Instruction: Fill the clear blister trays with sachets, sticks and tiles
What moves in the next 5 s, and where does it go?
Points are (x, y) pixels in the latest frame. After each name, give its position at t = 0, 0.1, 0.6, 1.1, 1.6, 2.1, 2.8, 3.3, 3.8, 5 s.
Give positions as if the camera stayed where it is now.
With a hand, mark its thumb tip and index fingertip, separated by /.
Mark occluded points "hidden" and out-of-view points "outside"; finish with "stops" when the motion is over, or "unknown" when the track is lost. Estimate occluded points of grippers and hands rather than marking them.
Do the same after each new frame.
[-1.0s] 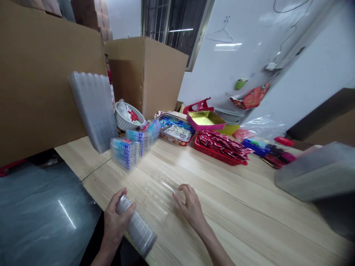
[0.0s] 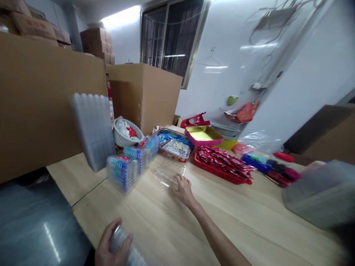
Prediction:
stack of clear blister trays: (132, 256) (134, 262) outside outside outside (126, 254) (105, 246) outside (121, 265) outside
clear blister tray: hidden hidden hidden hidden (143, 239) (156, 221) (156, 221) (147, 213) (159, 198) (157, 194)
clear blister tray: hidden hidden hidden hidden hidden hidden (130, 228) (132, 231) (146, 214) (143, 219)
right hand: (171, 190)/(172, 182) (158, 219)/(159, 219) outside outside (159, 221)/(164, 232) outside (142, 220)/(145, 230) (136, 246)/(141, 220) (150, 224)/(150, 207) outside

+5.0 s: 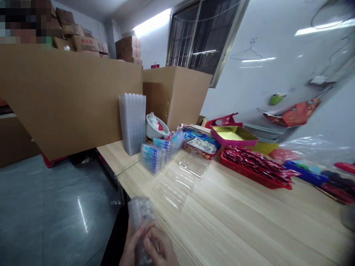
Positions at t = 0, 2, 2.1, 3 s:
stack of clear blister trays: (142, 225) (137, 237) (142, 233) hidden
clear blister tray: hidden (160, 209) (163, 211) (169, 209)
left hand: (142, 226)/(147, 219) (140, 236)/(136, 222) (147, 234)/(142, 216) unknown
right hand: (146, 240)/(147, 250) (169, 217)/(166, 215) (169, 220)/(166, 218) (254, 202)/(252, 209)

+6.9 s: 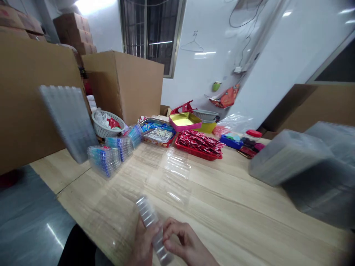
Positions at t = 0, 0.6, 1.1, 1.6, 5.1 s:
stack of clear blister trays: (154, 230) (134, 254) (137, 253) (141, 252) hidden
clear blister tray: hidden (162, 216) (164, 207) stops
left hand: (160, 223)/(155, 219) (145, 255)/(141, 245) unknown
right hand: (168, 247)/(167, 250) (177, 212)/(180, 216) (169, 213)/(168, 196) (154, 248)/(154, 242) unknown

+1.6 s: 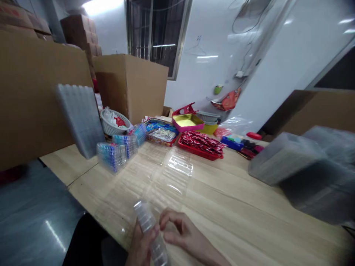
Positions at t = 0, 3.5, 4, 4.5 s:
stack of clear blister trays: (151, 233) hidden hidden (169, 224)

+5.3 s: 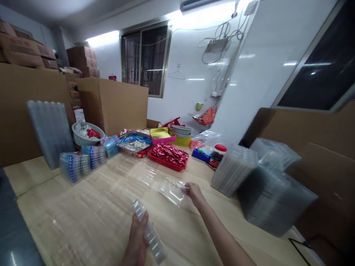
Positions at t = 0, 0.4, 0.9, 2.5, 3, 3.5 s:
stack of clear blister trays: (149, 231) (153, 224) (149, 241) hidden outside outside
clear blister tray: (172, 191) (170, 183) stops
clear blister tray: hidden hidden hidden hidden (138, 258) (128, 256)
left hand: (147, 211)/(144, 211) (154, 209)/(149, 209) (152, 225)/(145, 219) unknown
right hand: (184, 181)/(186, 186) (167, 204)/(168, 208) (158, 248)/(164, 259) unknown

